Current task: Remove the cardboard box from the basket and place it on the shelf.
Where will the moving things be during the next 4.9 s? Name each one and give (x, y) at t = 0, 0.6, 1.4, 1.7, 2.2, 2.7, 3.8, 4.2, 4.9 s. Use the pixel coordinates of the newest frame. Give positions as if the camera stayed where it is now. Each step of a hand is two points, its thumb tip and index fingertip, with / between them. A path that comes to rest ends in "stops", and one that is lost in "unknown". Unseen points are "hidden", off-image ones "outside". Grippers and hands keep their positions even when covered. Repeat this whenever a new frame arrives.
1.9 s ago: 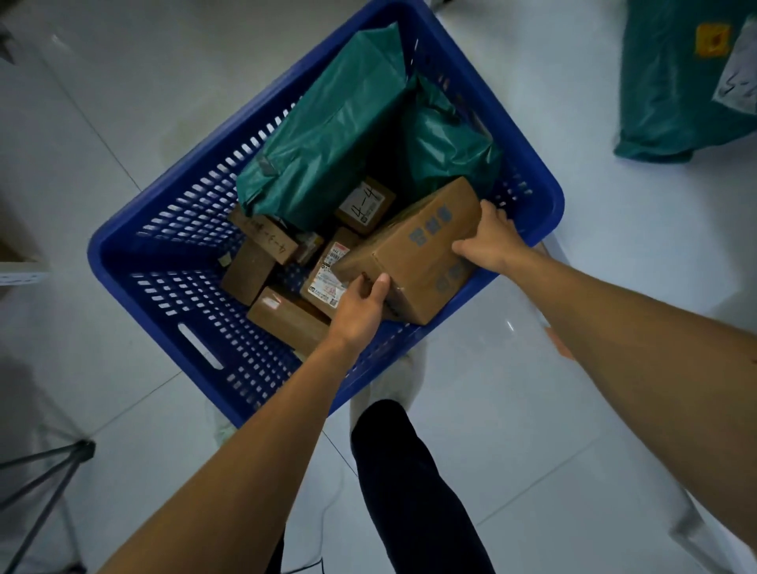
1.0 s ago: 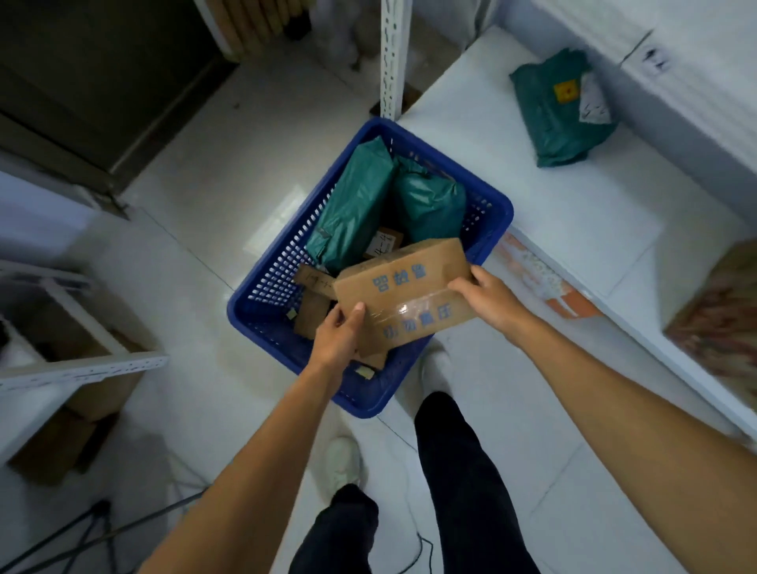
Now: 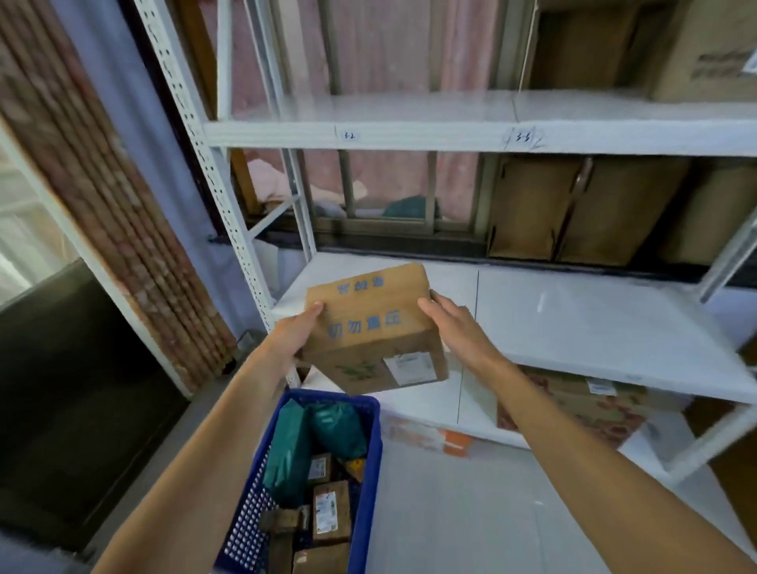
cardboard box with green logo marked 3-2: (374, 329) (416, 272) (446, 194) (458, 154) (436, 203) (368, 126) (325, 41) (342, 70) (349, 66)
left hand: (321, 300)/(313, 320) (400, 200)/(385, 217) (422, 182)/(397, 133) (427, 168)/(395, 140) (407, 217)/(380, 174) (322, 161)/(304, 132) (293, 56)/(271, 30) (322, 94)/(304, 77) (328, 101)/(312, 93)
right hand: (419, 292)/(420, 288) (504, 226)/(497, 241) (526, 181)/(560, 126) (543, 154)/(569, 115) (504, 194)/(545, 135) (418, 121)/(428, 76) (353, 61)/(377, 4) (370, 93)/(385, 89) (378, 90)/(394, 86)

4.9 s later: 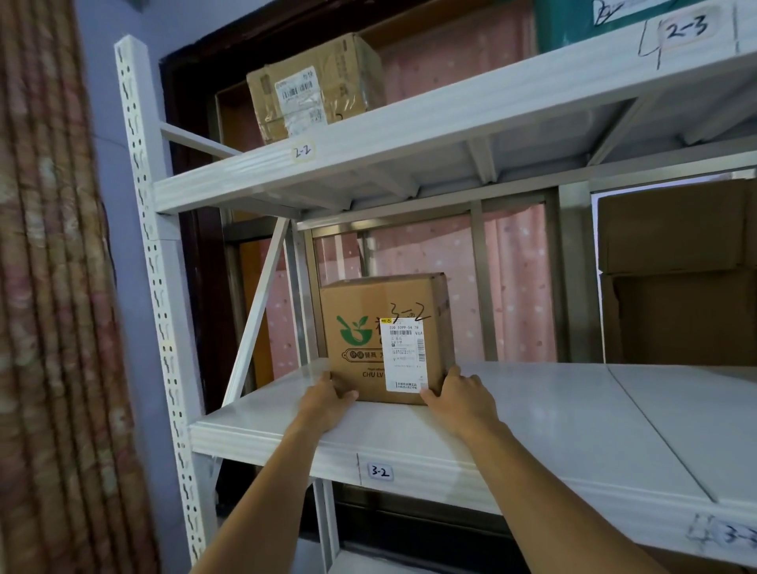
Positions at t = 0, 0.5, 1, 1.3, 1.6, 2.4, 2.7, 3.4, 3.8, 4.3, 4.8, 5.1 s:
left hand: (356, 391)/(338, 378) (355, 393)/(345, 395) (300, 446)/(287, 425) outside outside outside outside outside outside outside outside outside
right hand: (423, 383)/(445, 373) (423, 380)/(448, 373) (406, 398)/(415, 405) (343, 571)/outside outside outside outside outside outside outside outside outside

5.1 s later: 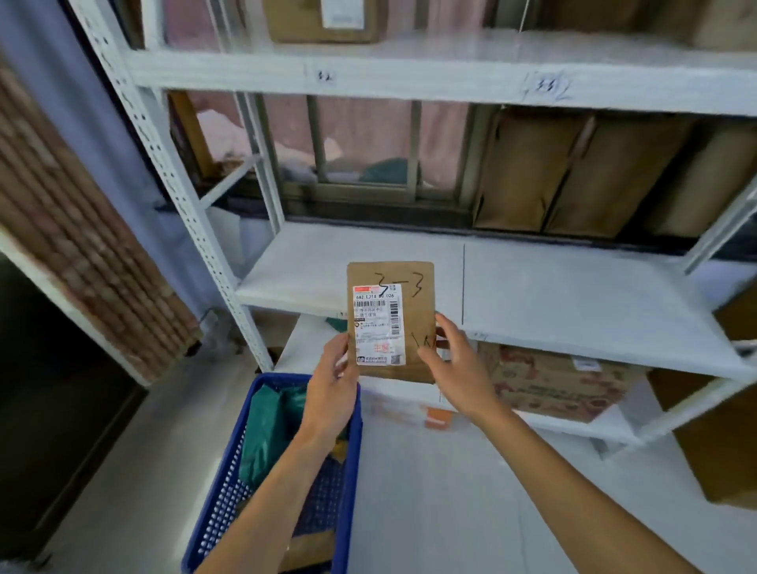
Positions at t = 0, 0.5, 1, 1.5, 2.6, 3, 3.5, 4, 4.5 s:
small cardboard box marked 3-3: (392, 321) (631, 209) outside outside outside outside outside outside outside
left hand: (364, 353)/(363, 330) (569, 245)/(553, 219) (670, 163)/(660, 137) outside outside outside (513, 9)/outside (514, 7)/outside outside
right hand: (418, 342)/(432, 309) (663, 246)/(676, 188) outside outside outside (558, 12)/outside (536, 13)/(553, 11) (539, 7)/outside outside

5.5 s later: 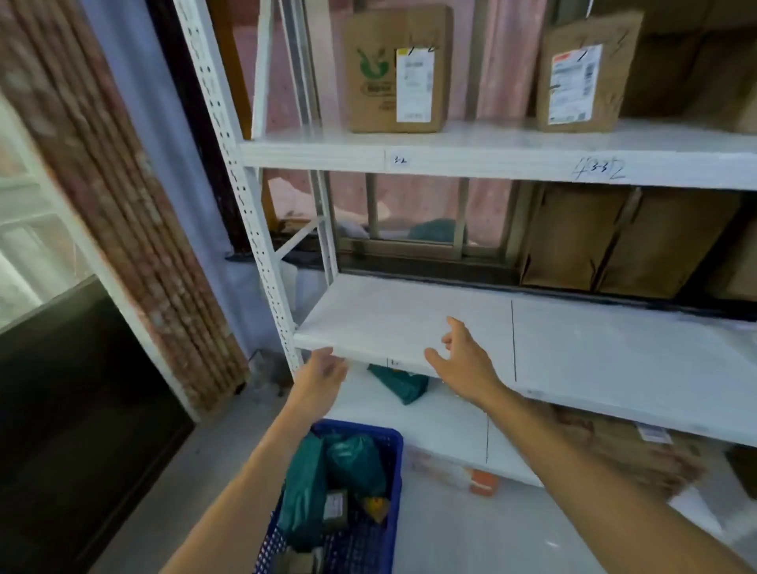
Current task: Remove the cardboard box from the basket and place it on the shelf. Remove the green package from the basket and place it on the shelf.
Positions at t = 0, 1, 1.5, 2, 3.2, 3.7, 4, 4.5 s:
large green package marked 2-4: (304, 491) (304, 491) (304, 491) (308, 475) (326, 447) (344, 413) (359, 407) (448, 386)
left hand: (344, 372)/(334, 360) (289, 530)/(284, 532) (286, 533)/(269, 525) (298, 525)/(287, 517) (290, 496)/(284, 504) (289, 449)/(299, 470) (291, 453)/(306, 464) (384, 393)/(402, 418)
right hand: (424, 349)/(448, 319) (322, 510)/(328, 491) (299, 526)/(320, 505) (285, 506)/(324, 483) (326, 438)/(343, 441) (363, 406)/(368, 412) (392, 411)/(391, 420) (525, 398)/(501, 397)

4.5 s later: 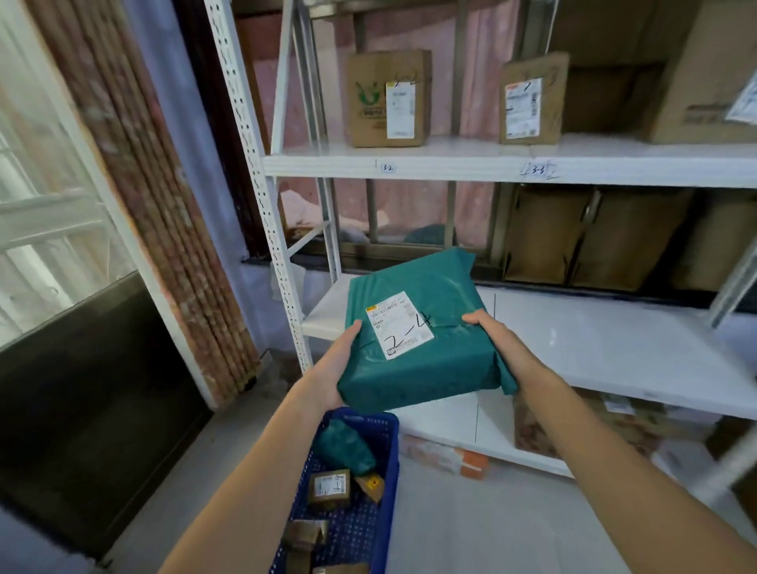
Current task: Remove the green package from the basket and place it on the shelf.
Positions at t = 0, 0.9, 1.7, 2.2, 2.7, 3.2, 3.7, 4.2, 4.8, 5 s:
large green package marked 2-4: (420, 331) outside outside outside outside outside outside outside outside outside
left hand: (368, 321)/(383, 346) (734, 158)/(694, 174) outside outside outside outside outside outside outside outside
right hand: (459, 317)/(451, 327) outside outside outside outside outside outside outside outside outside

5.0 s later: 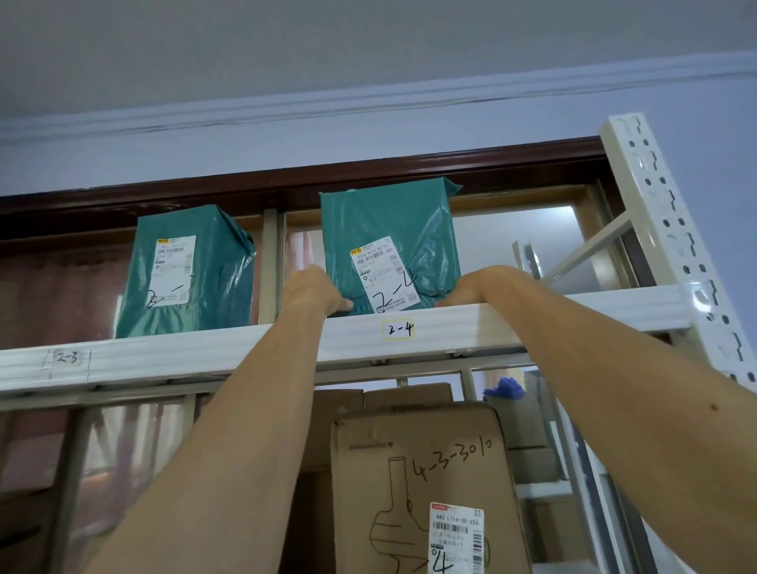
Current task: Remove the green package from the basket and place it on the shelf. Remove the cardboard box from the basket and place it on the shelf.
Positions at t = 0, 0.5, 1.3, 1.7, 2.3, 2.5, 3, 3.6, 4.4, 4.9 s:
left hand: (354, 303)/(322, 292) (344, 270)/(324, 279) unknown
right hand: (426, 318)/(445, 311) (453, 233)/(478, 232) unknown

